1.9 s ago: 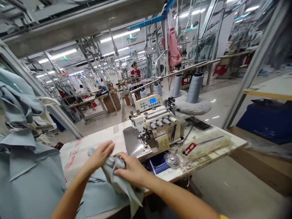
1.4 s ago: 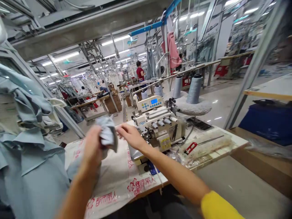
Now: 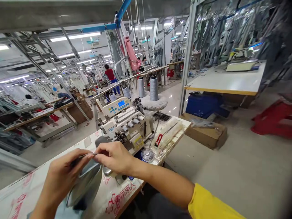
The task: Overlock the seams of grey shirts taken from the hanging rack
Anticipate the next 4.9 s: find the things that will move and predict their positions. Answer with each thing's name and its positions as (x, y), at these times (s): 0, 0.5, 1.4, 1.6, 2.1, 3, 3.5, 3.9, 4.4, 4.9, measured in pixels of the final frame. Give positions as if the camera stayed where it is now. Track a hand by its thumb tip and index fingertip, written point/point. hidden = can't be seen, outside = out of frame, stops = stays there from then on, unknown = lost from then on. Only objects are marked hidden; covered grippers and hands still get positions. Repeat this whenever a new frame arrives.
grey shirt: (82, 189) (76, 198) (84, 187) (86, 185) (85, 183) (81, 189) (80, 185) (80, 184) (68, 194) (65, 203)
left hand: (96, 158)/(94, 155) (112, 159)/(114, 158) (118, 151)/(115, 150) (118, 150)/(114, 151) (117, 154)/(119, 152) (119, 153)/(121, 152) (118, 160)/(122, 155) (116, 158)/(121, 151) (112, 150)/(114, 153) (101, 155)/(101, 152)
right hand: (96, 157)/(97, 158) (118, 164)/(116, 162) (127, 158)/(123, 150) (127, 157)/(124, 149) (126, 156)/(124, 155) (124, 148)/(124, 149) (127, 150)/(127, 153) (126, 147)/(125, 149) (132, 161)/(128, 163) (126, 177)/(123, 180)

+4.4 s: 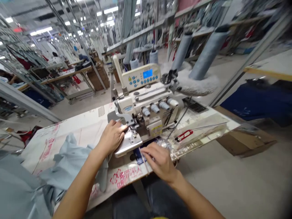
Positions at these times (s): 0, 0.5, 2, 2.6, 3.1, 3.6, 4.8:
grey shirt: (75, 163) (74, 167) (78, 191) (61, 193) (64, 192) (77, 184) (75, 180)
left hand: (124, 130)/(125, 133) (111, 132)/(112, 128) (91, 148)/(94, 152) (61, 160)/(69, 161) (91, 183)/(86, 164) (110, 186)/(104, 170) (102, 181)/(109, 174)
right hand: (145, 152)/(141, 152) (136, 167)/(132, 167) (111, 165)/(114, 165) (91, 162)/(101, 165) (94, 176)/(105, 176) (110, 175)/(117, 179) (112, 175)/(117, 179)

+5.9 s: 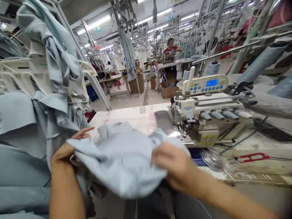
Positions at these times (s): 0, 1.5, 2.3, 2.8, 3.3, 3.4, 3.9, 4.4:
grey shirt: (121, 158) (131, 155) (120, 153) (116, 154) (109, 154) stops
grey shirt: hidden hidden hidden hidden outside outside (89, 157) (90, 161)
left hand: (86, 130)/(91, 127) (94, 118)/(93, 118) (96, 102)/(103, 102) unknown
right hand: (160, 163)/(151, 165) (138, 124)/(135, 123) (133, 122)/(132, 119) (203, 165)/(203, 153) (166, 177)/(159, 166) (139, 181)/(130, 175) (94, 137)/(97, 134) (106, 126)/(109, 128)

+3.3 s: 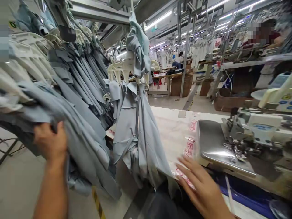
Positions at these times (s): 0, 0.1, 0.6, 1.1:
grey shirt: (71, 131) (74, 134) (129, 133) (128, 136)
white plastic clip hanger: (23, 70) (17, 81) (122, 70) (121, 71)
left hand: (59, 126)/(51, 121) (69, 123)/(66, 116) (119, 94)/(116, 94) (107, 98)/(110, 103)
right hand: (195, 184)/(190, 170) (164, 170)/(157, 160) (135, 120)/(137, 119) (148, 114)/(149, 117)

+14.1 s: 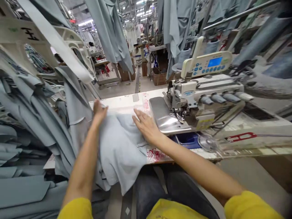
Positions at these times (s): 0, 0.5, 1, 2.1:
grey shirt: hidden (120, 141) (125, 147) (144, 142)
right hand: (139, 124)/(132, 121) (147, 146)/(146, 146) (140, 130)/(139, 130) (179, 139)/(177, 141)

